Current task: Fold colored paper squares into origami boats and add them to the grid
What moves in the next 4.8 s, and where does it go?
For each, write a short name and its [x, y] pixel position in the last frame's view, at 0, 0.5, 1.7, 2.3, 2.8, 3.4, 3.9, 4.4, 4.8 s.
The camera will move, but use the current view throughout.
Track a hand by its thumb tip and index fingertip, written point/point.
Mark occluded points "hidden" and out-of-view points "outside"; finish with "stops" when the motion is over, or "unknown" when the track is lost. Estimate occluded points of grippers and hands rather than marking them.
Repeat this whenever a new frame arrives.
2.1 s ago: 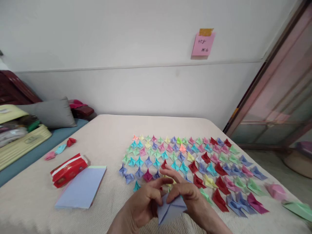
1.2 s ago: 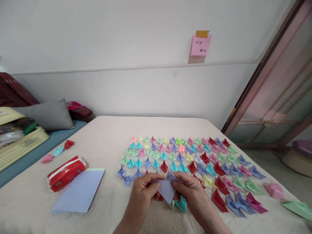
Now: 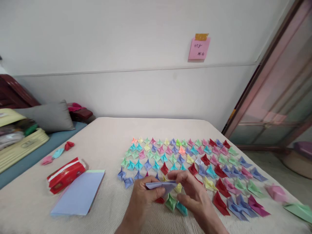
lavender folded origami paper: [161, 186] [160, 188] [164, 193] [165, 184] [163, 181] [166, 182] [167, 191] [168, 195] [167, 193]
left hand: [167, 187]/[163, 191] [169, 189]/[166, 196] [164, 183]/[158, 193] [165, 182]/[161, 188] [168, 186]/[168, 186] [167, 189]/[167, 199] [165, 183]/[167, 181] [168, 191]/[167, 193] [166, 185]/[161, 193]
right hand: [176, 194]/[175, 185] [170, 185]/[172, 192] [168, 189]/[171, 198] [170, 183]/[171, 187] [174, 182]/[175, 178] [171, 183]/[171, 189] [169, 186]/[172, 195] [169, 190]/[170, 193] [171, 186]/[179, 194]

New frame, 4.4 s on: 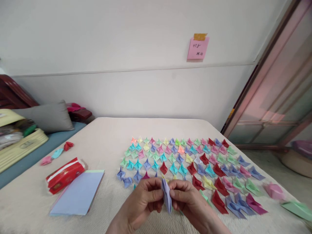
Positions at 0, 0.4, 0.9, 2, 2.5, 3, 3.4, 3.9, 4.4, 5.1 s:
lavender folded origami paper: [167, 194] [166, 192] [165, 186] [165, 183] [164, 185] [164, 183] [164, 182] [165, 180] [165, 180] [168, 183]
left hand: [167, 190]/[166, 192] [164, 185]/[160, 192] [168, 194]/[164, 186] [165, 187]/[165, 182] [163, 185]/[164, 183] [162, 188]/[161, 191] [158, 185]/[162, 185] [164, 187]/[161, 185] [167, 186]/[163, 185] [164, 185]/[159, 170]
right hand: [168, 190]/[168, 192] [169, 185]/[177, 194] [167, 184]/[172, 187] [166, 184]/[169, 183] [168, 184]/[168, 185] [170, 188]/[169, 190] [171, 185]/[167, 187] [171, 182]/[170, 174] [169, 179]/[170, 184] [167, 182]/[168, 189]

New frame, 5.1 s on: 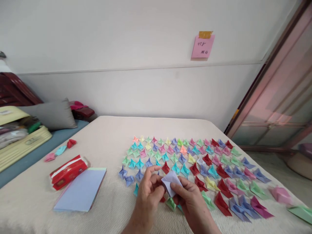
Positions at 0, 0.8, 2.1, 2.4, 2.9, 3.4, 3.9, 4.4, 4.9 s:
lavender folded origami paper: [171, 183] [169, 184] [169, 186] [170, 182] [169, 186] [169, 187] [170, 186] [178, 177] [171, 180]
left hand: [167, 185]/[162, 169] [161, 184]/[163, 166] [164, 178]/[162, 190] [169, 185]/[167, 188] [165, 185]/[165, 180] [161, 187]/[168, 179] [158, 188]/[168, 187] [165, 187]/[163, 171] [162, 184]/[164, 173]
right hand: [170, 181]/[171, 189] [167, 184]/[169, 191] [166, 186]/[172, 196] [167, 182]/[173, 193] [173, 186]/[173, 185] [176, 188]/[176, 190] [176, 189]/[174, 190] [181, 178]/[180, 175] [175, 178]/[175, 175]

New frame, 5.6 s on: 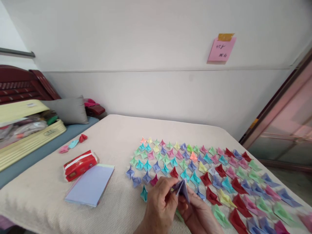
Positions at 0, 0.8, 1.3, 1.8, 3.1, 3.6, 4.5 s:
lavender folded origami paper: [181, 189] [172, 184] [179, 194] [181, 200] [184, 203] [185, 206] [179, 191]
left hand: [172, 191]/[180, 182] [169, 184]/[169, 182] [178, 195]/[172, 190] [178, 200]/[171, 195] [172, 197]/[177, 202] [177, 199]/[184, 205] [177, 192]/[179, 197]
right hand: [183, 191]/[180, 183] [172, 193]/[177, 183] [178, 186]/[179, 195] [180, 190]/[182, 200] [182, 190]/[184, 199] [183, 189]/[185, 198] [184, 189]/[182, 194]

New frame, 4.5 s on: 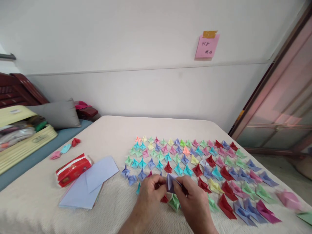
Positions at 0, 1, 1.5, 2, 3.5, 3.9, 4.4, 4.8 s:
lavender folded origami paper: [171, 184] [162, 171] [167, 179] [171, 186] [169, 183] [170, 182] [171, 186] [171, 187]
left hand: [169, 185]/[170, 190] [163, 175]/[165, 175] [165, 179]/[165, 174] [167, 192]/[170, 188] [166, 178]/[160, 184] [169, 184]/[170, 179] [170, 183]/[169, 192] [171, 185]/[171, 184]
right hand: [175, 181]/[174, 187] [177, 181]/[175, 171] [174, 181]/[172, 182] [180, 187]/[177, 186] [172, 181]/[178, 187] [172, 186]/[171, 181] [176, 186]/[175, 190] [178, 185]/[178, 195]

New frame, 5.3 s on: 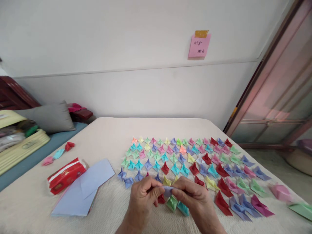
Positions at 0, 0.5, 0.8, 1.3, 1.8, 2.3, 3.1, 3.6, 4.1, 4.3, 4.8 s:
lavender folded origami paper: [168, 191] [164, 191] [167, 191] [166, 191] [166, 185] [164, 185] [168, 190] [172, 191] [167, 191] stops
left hand: [165, 185]/[164, 193] [172, 192]/[168, 197] [167, 187]/[165, 196] [164, 182]/[163, 187] [173, 191]/[171, 196] [167, 189]/[168, 195] [168, 195]/[165, 202] [167, 185]/[169, 187] [169, 191]/[165, 192] [167, 193]/[162, 193] [166, 191]/[161, 191]
right hand: [172, 188]/[172, 196] [168, 192]/[167, 198] [169, 189]/[168, 194] [172, 185]/[176, 197] [174, 181]/[178, 194] [175, 185]/[172, 183] [170, 192]/[174, 197] [174, 184]/[174, 187] [169, 192]/[173, 194] [169, 194]/[173, 196] [167, 191]/[171, 194]

